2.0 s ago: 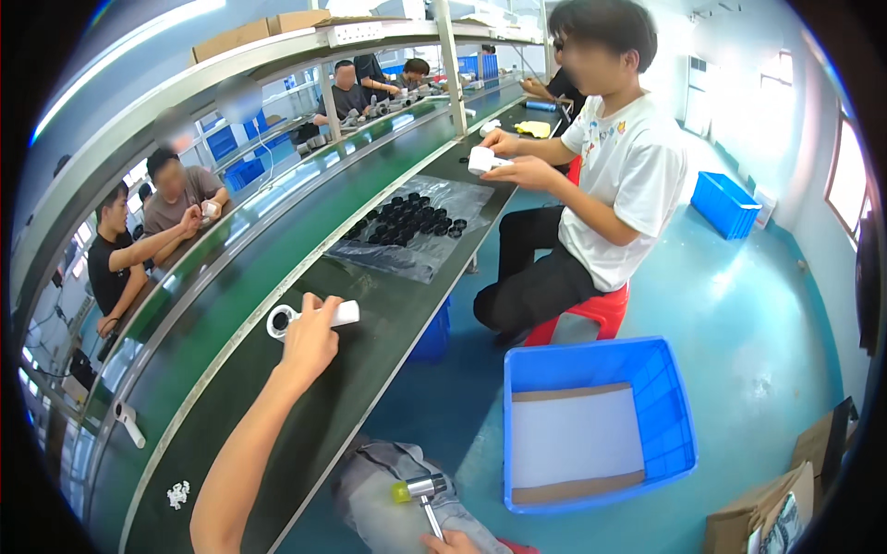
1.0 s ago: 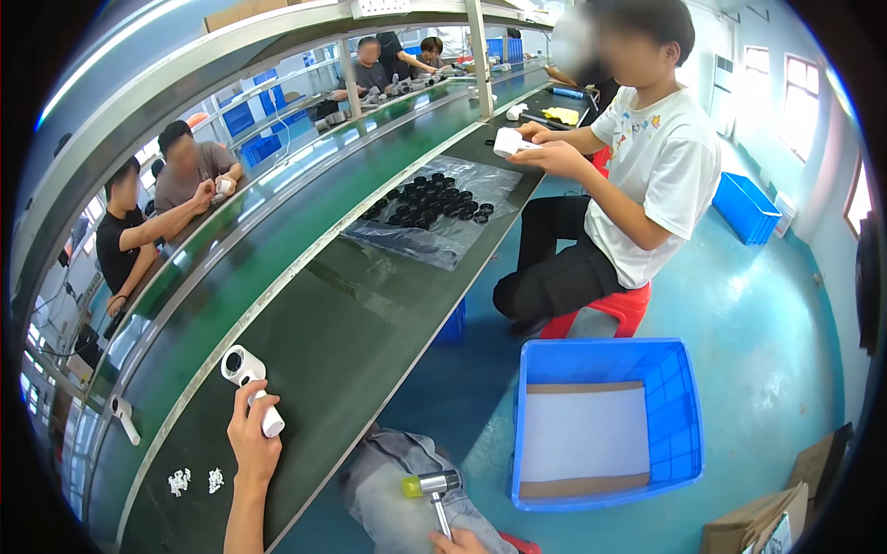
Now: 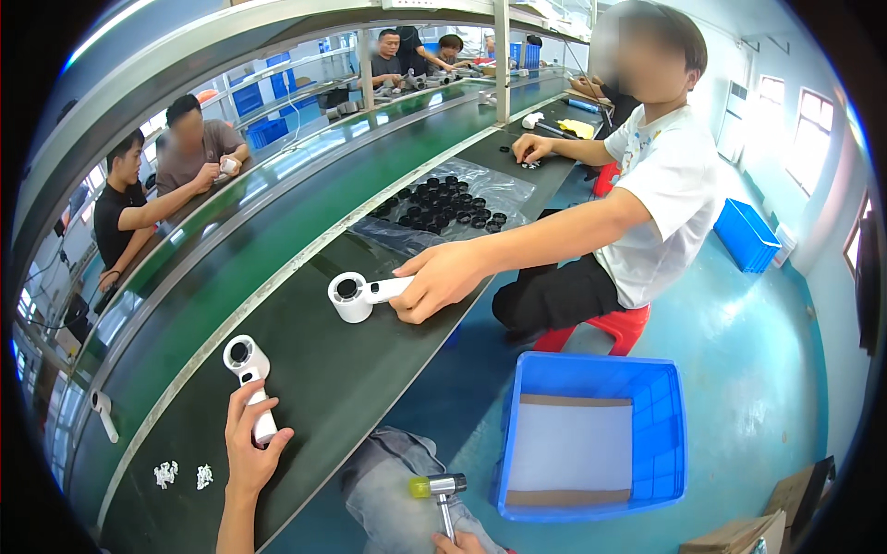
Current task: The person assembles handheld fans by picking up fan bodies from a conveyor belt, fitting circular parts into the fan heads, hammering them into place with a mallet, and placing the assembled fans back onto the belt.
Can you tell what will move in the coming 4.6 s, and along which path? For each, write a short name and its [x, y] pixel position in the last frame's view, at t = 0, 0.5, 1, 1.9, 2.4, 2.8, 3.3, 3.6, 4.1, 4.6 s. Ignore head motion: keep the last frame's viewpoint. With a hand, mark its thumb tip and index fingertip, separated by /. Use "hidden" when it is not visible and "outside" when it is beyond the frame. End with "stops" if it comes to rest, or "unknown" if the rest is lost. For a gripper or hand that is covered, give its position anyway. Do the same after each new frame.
white handheld fan: [252, 381] [273, 378] [268, 382] [265, 387] [265, 386] [258, 392] [243, 413] [258, 402] [285, 434] [276, 455]
metal mallet with yellow and black tips: [441, 494] [438, 494] [413, 500] [410, 501] [411, 499] [416, 499] [407, 498] [415, 496] [417, 374] [349, 377]
left hand: [294, 432]/[274, 406] [312, 449]/[295, 403] [302, 444]/[287, 410] [303, 450]/[298, 435] [300, 441]/[298, 429] [283, 463]/[274, 446] [248, 476]/[259, 456] [265, 424]/[240, 395] [275, 462]/[266, 428] [273, 466]/[264, 444]
right hand: [440, 536]/[443, 552] [436, 535]/[441, 548] [413, 542]/outside [414, 541]/outside [410, 540]/[415, 552] [417, 539]/[420, 552] [412, 539]/outside [424, 532]/[431, 552] [422, 428]/[483, 455] [353, 431]/[396, 419]

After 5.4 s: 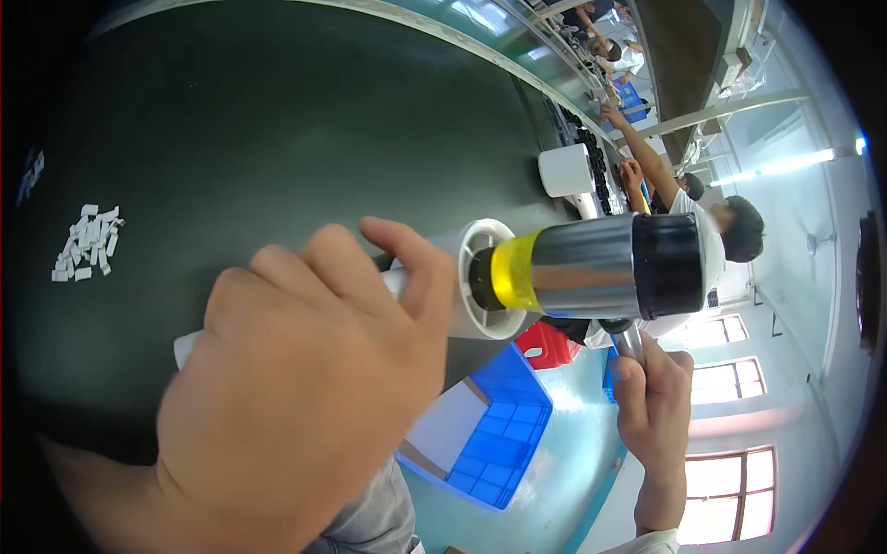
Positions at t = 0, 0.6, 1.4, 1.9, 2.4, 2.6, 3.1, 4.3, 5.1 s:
white handheld fan: [402, 291] [406, 286] [406, 292] [411, 255] [424, 276] [428, 269] [403, 223] [423, 244] [397, 239]
metal mallet with yellow and black tips: [617, 294] [604, 304] [661, 267] [641, 273] [671, 278] [651, 286] [698, 226] [685, 264] [643, 270]
left hand: [330, 311]/[364, 250] [319, 299]/[360, 240] [351, 301]/[350, 265] [342, 191]/[384, 165] [302, 278]/[341, 237] [311, 272]/[351, 231] [330, 160]/[365, 162] [324, 194]/[363, 189] [317, 167]/[357, 170]
right hand: [600, 360]/[627, 372] [595, 377]/[623, 364] [629, 345]/[645, 351] [632, 349]/[634, 367] [657, 352]/[648, 373] [621, 358]/[629, 371] [704, 308]/[670, 350] [667, 348]/[634, 377] [658, 320]/[618, 385]

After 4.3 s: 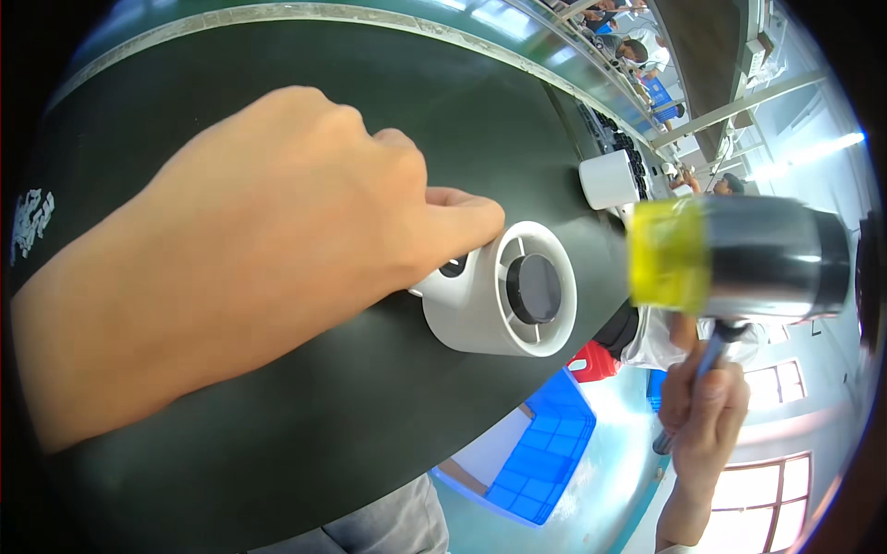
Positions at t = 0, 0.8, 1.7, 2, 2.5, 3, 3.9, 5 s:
white handheld fan: [457, 277] [449, 270] [454, 468] outside outside hidden hidden hidden
metal mallet with yellow and black tips: [735, 284] [690, 287] [460, 467] [417, 491] [402, 481] [412, 441] [414, 404] [403, 424]
left hand: [347, 226]/[389, 219] [339, 197]/[382, 198] [360, 419]/[415, 341] [388, 544]/[518, 529] outside unknown
right hand: [715, 380]/[679, 406] [705, 342]/[662, 411] [468, 513]/[462, 549] [423, 525]/outside [414, 512]/[415, 545] [396, 482]/[399, 503] [382, 467]/[377, 471] [408, 482]/[400, 487]

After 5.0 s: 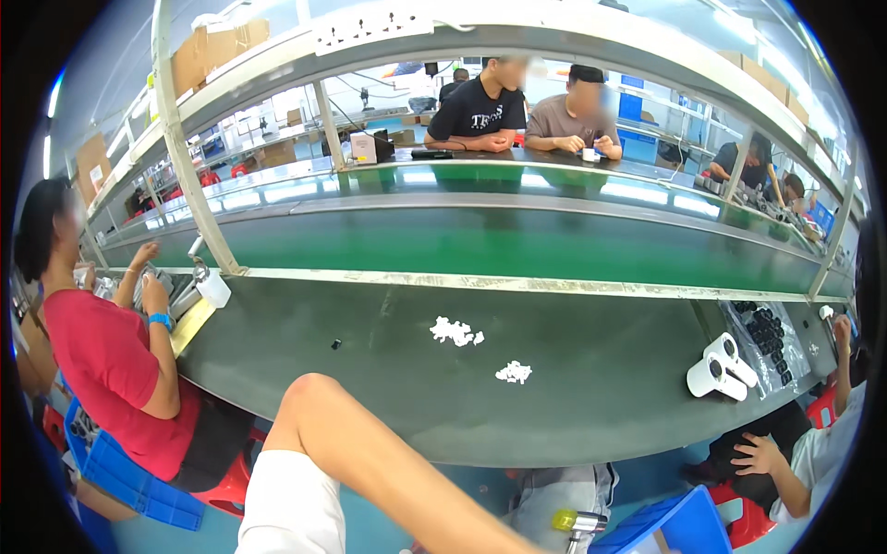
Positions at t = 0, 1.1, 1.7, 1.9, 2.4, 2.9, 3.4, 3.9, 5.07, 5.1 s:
white handheld fan: hidden [476, 221] [485, 246] [485, 246] [485, 246] [485, 246] [485, 246] hidden hidden hidden
metal mallet with yellow and black tips: [581, 528] [573, 530] [569, 535] [566, 529] [576, 537] [572, 534] [739, 483] [748, 383] [720, 414] [726, 414]
white handheld fan: [715, 379] [715, 379] [715, 379] [711, 380] [676, 387] [604, 391] [619, 400] [632, 411] stops
right hand: outside outside outside outside outside outside [730, 510]/[716, 550] [730, 419]/[754, 442] [719, 435]/[738, 453] [719, 435]/[739, 457]

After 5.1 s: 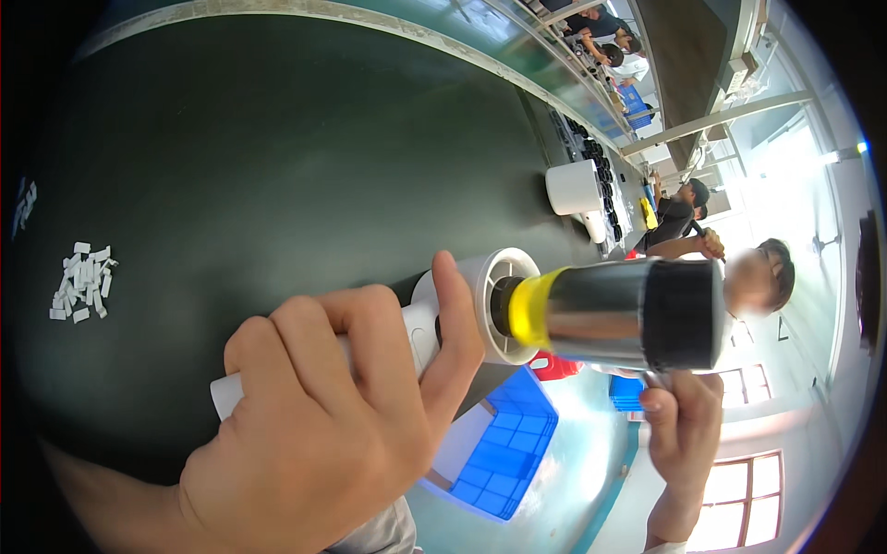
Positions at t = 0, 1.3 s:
metal mallet with yellow and black tips: [626, 327] [658, 251]
white handheld fan: [423, 325] [387, 239]
left hand: [419, 336]/[451, 282] [330, 179]/[361, 193]
right hand: [639, 388]/[647, 405] [665, 339]/[648, 378]

